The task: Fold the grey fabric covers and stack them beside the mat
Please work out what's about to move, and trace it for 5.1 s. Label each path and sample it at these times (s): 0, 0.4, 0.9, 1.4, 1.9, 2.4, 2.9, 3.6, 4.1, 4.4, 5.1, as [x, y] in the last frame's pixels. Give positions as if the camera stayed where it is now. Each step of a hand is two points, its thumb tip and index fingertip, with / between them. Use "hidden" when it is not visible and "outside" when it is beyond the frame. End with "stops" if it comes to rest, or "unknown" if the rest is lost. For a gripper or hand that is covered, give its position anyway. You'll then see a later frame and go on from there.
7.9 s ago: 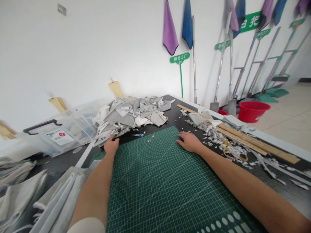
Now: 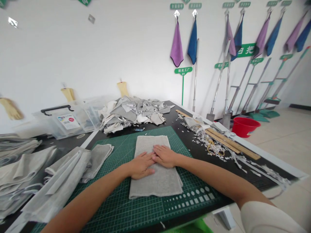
left hand: [154, 172]/[160, 159] [151, 149]/[153, 142] [148, 141]/[149, 136] [143, 140]/[143, 133] [152, 163]/[157, 154] [148, 150]/[149, 142] [130, 139]/[126, 130] [136, 140]/[134, 134] [143, 146]/[144, 141] stops
right hand: [154, 159]/[153, 149] [152, 178]/[150, 156] [157, 205]/[140, 186] [153, 199]/[140, 182] [151, 207]/[140, 181] [151, 195]/[145, 191] unknown

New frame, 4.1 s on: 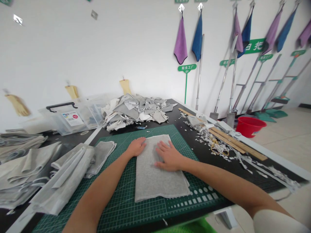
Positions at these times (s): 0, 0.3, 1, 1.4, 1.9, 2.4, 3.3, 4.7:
grey fabric cover: [158, 167] [158, 167] [159, 167] [159, 167] [159, 167] [160, 166] [158, 163] [162, 160]
right hand: [156, 166]/[156, 150] [154, 177]/[148, 157] [157, 163]/[154, 150] [160, 157]/[161, 144] [155, 183]/[147, 161] [164, 148]/[166, 138] [167, 143]/[170, 140] [169, 135]/[167, 136]

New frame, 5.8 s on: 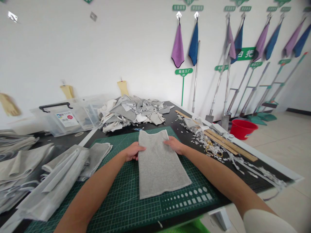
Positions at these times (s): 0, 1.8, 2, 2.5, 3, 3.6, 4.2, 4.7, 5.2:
grey fabric cover: [159, 164] [154, 155] [158, 152] [165, 153] [168, 154] [169, 159] [175, 162] [172, 164] [166, 148]
left hand: [146, 148]/[146, 150] [139, 143]/[138, 143] [141, 146]/[143, 140] [147, 157]/[154, 148] [150, 154]/[156, 146] [154, 156]/[161, 151] [164, 179]/[173, 170] [172, 187]/[180, 182] [154, 149]/[146, 137]
right hand: [163, 143]/[160, 141] [164, 143]/[161, 140] [166, 141]/[163, 138] [170, 137]/[168, 136] [173, 135]/[171, 138] [177, 130]/[172, 139] [173, 134]/[172, 139] [171, 141]/[169, 140] [175, 130]/[173, 125]

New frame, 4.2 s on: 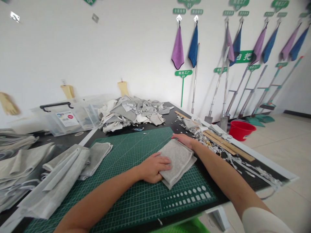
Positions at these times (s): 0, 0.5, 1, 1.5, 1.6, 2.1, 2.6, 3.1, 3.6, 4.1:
grey fabric cover: [175, 162] [172, 163] [166, 148] [161, 144] [160, 143] [157, 143] [157, 144] [153, 149] stops
left hand: [164, 178]/[173, 169] [172, 185]/[179, 180] [154, 149]/[146, 137] [152, 149]/[151, 143] [152, 147]/[151, 143] [147, 143]/[147, 140] [145, 142]/[148, 142] [144, 145]/[145, 141] [142, 146]/[144, 144] [142, 150]/[144, 145]
right hand: [173, 134]/[172, 139] [171, 141]/[169, 140] [174, 130]/[172, 125] [175, 130]/[173, 123] [175, 130]/[173, 123] [169, 138]/[166, 136] unknown

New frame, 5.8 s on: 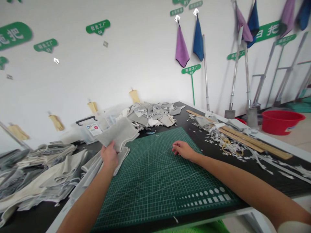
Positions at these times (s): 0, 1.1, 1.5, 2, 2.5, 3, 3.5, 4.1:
grey fabric cover: [118, 134] [117, 149] [117, 155] [120, 155] [122, 154] [123, 153] [136, 154] [141, 156]
long grey fabric cover: [87, 178] [87, 178] [87, 178] [87, 178] [87, 178] [87, 180] [99, 178] [110, 184]
folded grey fabric cover: [122, 157] [122, 157] [122, 157] [122, 157] [130, 159] [136, 160] [140, 161] [138, 173]

